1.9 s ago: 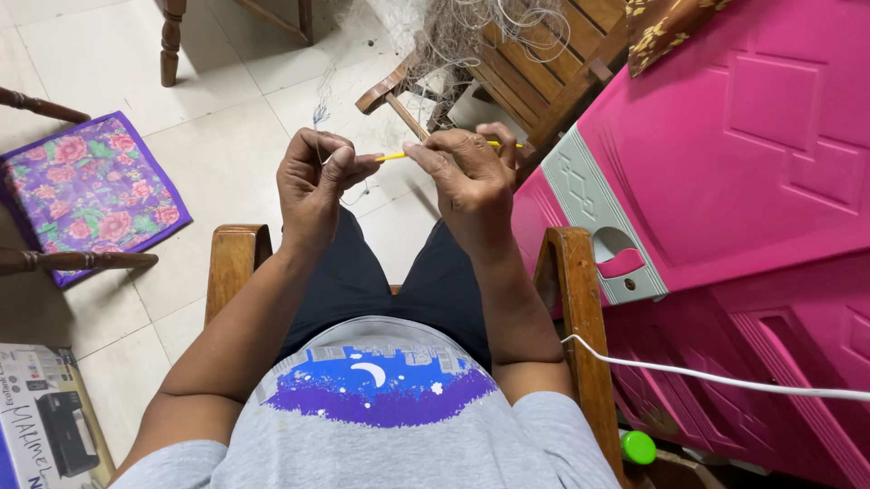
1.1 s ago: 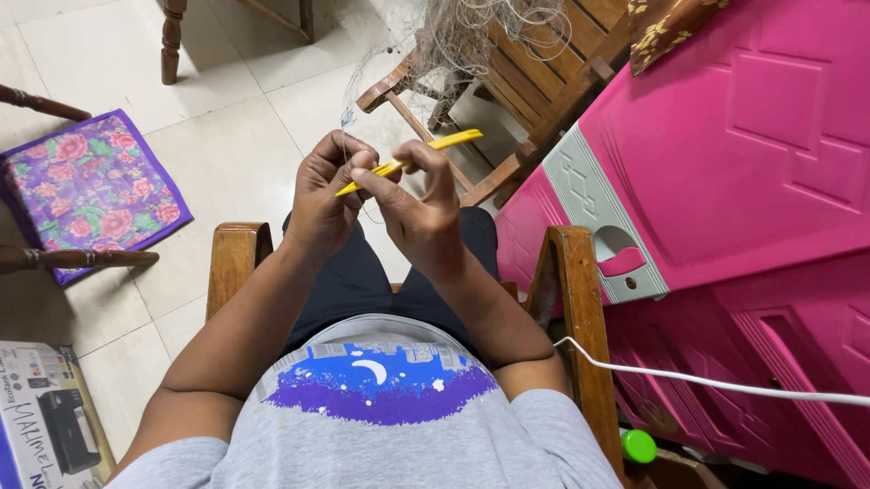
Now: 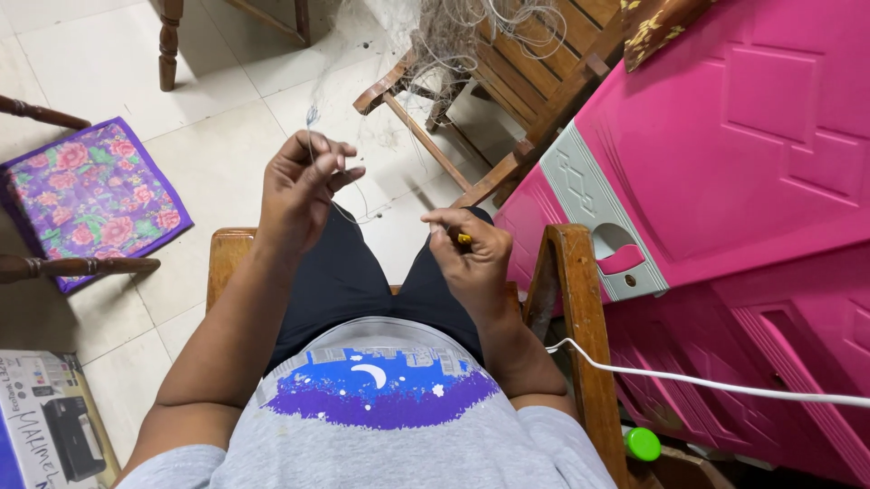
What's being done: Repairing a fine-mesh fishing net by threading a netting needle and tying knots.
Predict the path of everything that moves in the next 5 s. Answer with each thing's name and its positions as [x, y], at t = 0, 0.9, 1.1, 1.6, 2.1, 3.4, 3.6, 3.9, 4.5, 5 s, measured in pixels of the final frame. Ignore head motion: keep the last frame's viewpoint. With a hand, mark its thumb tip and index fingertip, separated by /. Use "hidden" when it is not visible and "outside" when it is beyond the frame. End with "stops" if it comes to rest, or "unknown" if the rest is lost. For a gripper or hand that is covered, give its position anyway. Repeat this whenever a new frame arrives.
yellow netting needle: [464, 239] [373, 180] [375, 189] [385, 211] [474, 274] [389, 249] [392, 249] [408, 239] [439, 232] [424, 240]
fine-mesh fishing net: [446, 34] [439, 40] [436, 39] [443, 43] [441, 30] [418, 70] [411, 69] [420, 69] [439, 67] [420, 65]
left hand: [330, 156]/[327, 151] [345, 173]/[345, 183] [346, 174]/[350, 188] [352, 185]/[363, 199] [328, 175]/[322, 166] [277, 152]/[275, 138] [276, 143]/[267, 129] [303, 118]/[302, 98] [429, 189]/[428, 180] [418, 181]/[416, 175]
right hand: [433, 226]/[423, 222] [372, 183]/[371, 172] [373, 184]/[371, 181] [358, 217]/[343, 216] [487, 288]/[491, 285] [359, 217]/[351, 203] [363, 221]/[354, 215] [391, 206]/[376, 196] [439, 195]/[432, 179] [435, 220]/[439, 188]

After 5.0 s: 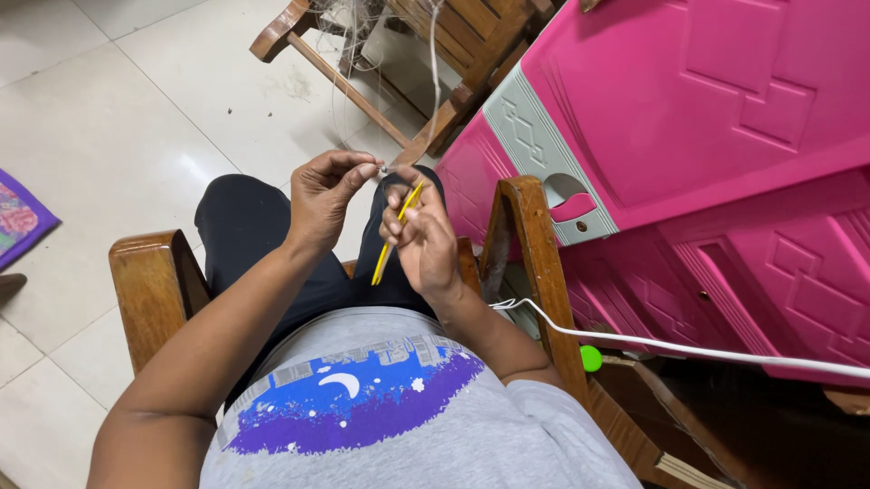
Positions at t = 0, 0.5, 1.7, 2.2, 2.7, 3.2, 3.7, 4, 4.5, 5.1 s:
yellow netting needle: [394, 231] [383, 237] [424, 220] [433, 216] [414, 210] [412, 196] [447, 192] [419, 248] [360, 274] [324, 223]
fine-mesh fishing net: [362, 19] [348, 24] [363, 40] [363, 46] [358, 56] [365, 59] [386, 91] [428, 111] [429, 166] [419, 128]
dark metal scissors: hidden hidden hidden hidden hidden hidden hidden hidden [482, 271] [452, 275]
left hand: [377, 164]/[372, 156] [371, 171]/[366, 160] [379, 182]/[377, 179] [367, 173]/[366, 171] [374, 183]/[374, 183] [379, 192]/[382, 193] [371, 186]/[373, 187] [386, 198]/[383, 196] [384, 222]/[384, 220] [369, 176]/[366, 181]
right hand: [405, 208]/[400, 168] [375, 214]/[372, 182] [400, 183]/[401, 181] [413, 179]/[404, 187] [395, 194]/[389, 185] [404, 188]/[402, 190] [423, 183]/[418, 166] [410, 242]/[398, 195] [334, 285]/[313, 244] [465, 296]/[465, 299]

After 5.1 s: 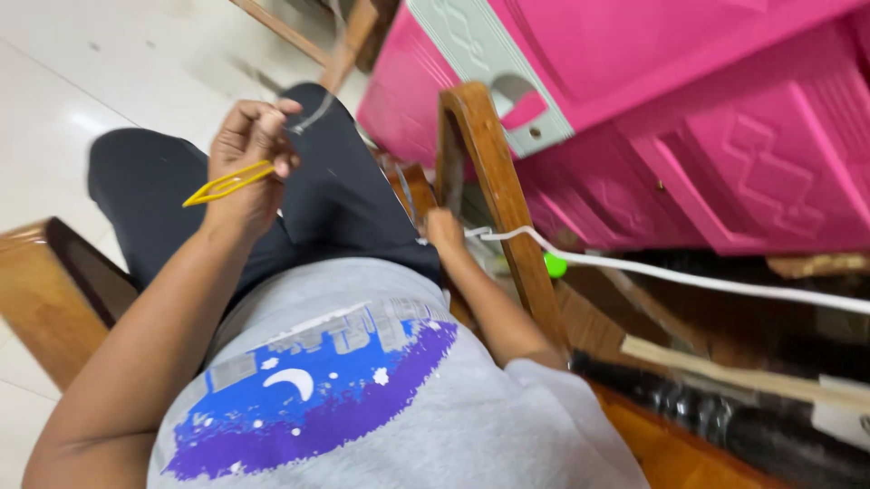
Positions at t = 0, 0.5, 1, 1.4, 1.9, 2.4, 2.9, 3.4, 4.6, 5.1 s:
yellow netting needle: [234, 182] [207, 131] [183, 194] [182, 223] [199, 232] [197, 234] [180, 227] [65, 188] [172, 199] [183, 199]
fine-mesh fishing net: [326, 34] outside outside outside outside outside outside outside outside outside
dark metal scissors: [411, 206] [431, 185] [331, 169] [290, 159] [288, 169] [289, 168] [320, 156] [425, 181] hidden hidden
left hand: [276, 110]/[275, 118] [244, 76]/[246, 85] [138, 70]/[156, 83] [124, 98]/[147, 103] [153, 110]/[169, 118] [151, 107]/[171, 121] [133, 101]/[143, 109] [70, 54]/[89, 71] [200, 96]/[209, 105] [206, 98]/[217, 106]
right hand: [428, 227]/[429, 230] [416, 203]/[417, 204] [342, 214]/[364, 204] [330, 218]/[355, 201] [328, 219]/[354, 207] [330, 217]/[355, 208] [336, 205]/[370, 201] [433, 203]/[443, 203] [290, 110]/[281, 116] [284, 123]/[291, 137]

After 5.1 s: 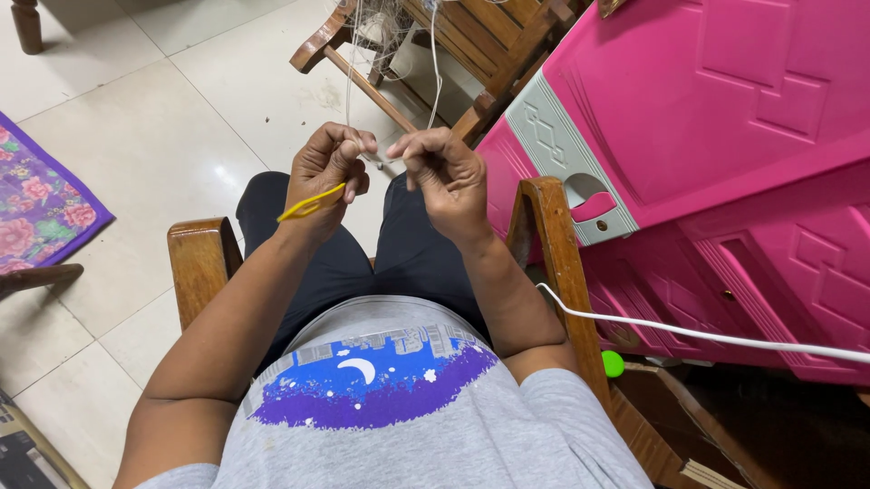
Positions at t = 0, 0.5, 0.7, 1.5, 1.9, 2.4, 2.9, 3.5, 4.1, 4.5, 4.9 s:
yellow netting needle: [314, 201] [277, 175] [308, 186] [415, 266] [451, 273] [463, 267] [464, 216] [448, 211] [439, 208] [440, 205] [430, 208]
fine-mesh fishing net: [383, 22] [375, 18] [388, 5] outside outside outside [420, 1] [409, 1] outside outside outside
left hand: [352, 138]/[356, 144] [323, 116]/[323, 120] [343, 129]/[343, 133] [390, 141]/[392, 136] [473, 138]/[474, 110] [446, 136]/[448, 135] [397, 141]/[400, 144] [375, 132]/[383, 136] [404, 146]/[361, 118] [395, 149]/[361, 123] [403, 153]/[356, 125]
right hand: [403, 153]/[405, 163] [411, 169]/[413, 173] [364, 216]/[384, 168] [408, 270]/[391, 274] [458, 270]/[436, 278] [470, 259]/[450, 269] [452, 191]/[443, 148] [429, 182]/[415, 143] [427, 182]/[420, 136] [432, 179]/[427, 133] [424, 184]/[417, 138]

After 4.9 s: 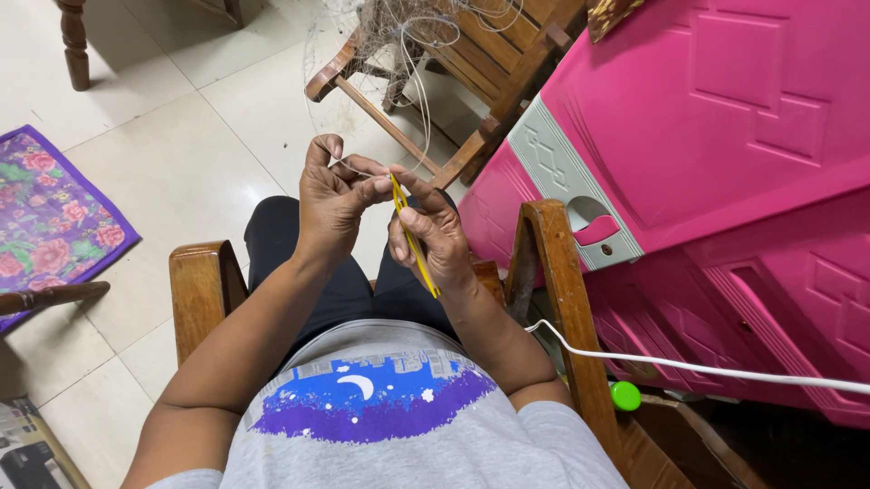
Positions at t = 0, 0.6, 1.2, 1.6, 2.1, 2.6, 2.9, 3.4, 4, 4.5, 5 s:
yellow netting needle: [412, 235] [415, 242] [415, 242] [412, 232] [413, 215] [476, 162] [450, 233] [430, 226] [453, 230] [406, 248] [413, 195]
fine-mesh fishing net: [400, 27] [403, 31] [407, 33] [415, 31] [428, 7] outside outside outside outside outside [413, 3]
left hand: [386, 181]/[340, 154] [388, 179]/[330, 157] [396, 186]/[340, 172] [394, 194]/[344, 180] [406, 201]/[355, 175] [346, 186]/[294, 169] [299, 169]/[260, 156] [259, 160]/[251, 151] [266, 169]/[237, 154] [250, 166]/[222, 145] [260, 161]/[237, 151]
right hand: [405, 211]/[399, 166] [404, 218]/[398, 167] [402, 210]/[397, 167] [405, 203]/[420, 199] [418, 182]/[400, 167] [514, 170]/[521, 157] [480, 238]/[484, 234] [460, 262]/[455, 257] [496, 215]/[480, 211] [409, 231]/[393, 241] [420, 153]/[393, 171]

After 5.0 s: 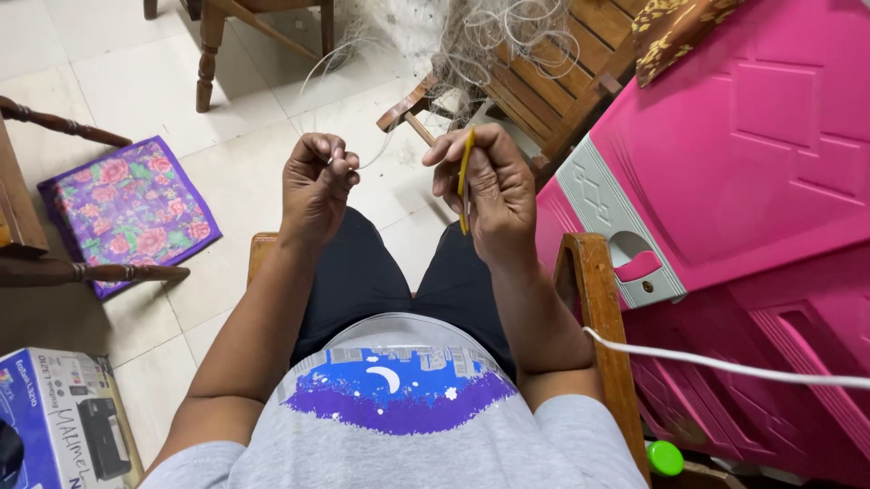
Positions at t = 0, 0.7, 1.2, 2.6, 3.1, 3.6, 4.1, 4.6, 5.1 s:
yellow netting needle: [465, 179] [385, 131] [420, 140] [398, 163] [367, 196] [419, 212] [396, 189] [467, 287] [431, 224]
fine-mesh fishing net: [483, 45] [477, 21] [481, 14] [496, 20] [486, 35] [479, 43] [482, 40] [470, 34] [464, 53]
left hand: [344, 160]/[328, 150] [349, 165]/[335, 156] [355, 167]/[336, 160] [372, 184]/[362, 180] [383, 195]/[379, 194] [379, 204]/[372, 203] [381, 209]/[373, 209] [347, 189]/[338, 192] [350, 197]/[347, 187]
right hand: [474, 146]/[452, 160] [397, 120]/[367, 147] [419, 108]/[397, 117] [404, 157]/[400, 155] [364, 197]/[364, 175] [424, 248]/[423, 245] [418, 259]/[399, 251] [565, 288]/[529, 285] [423, 229]/[415, 215]

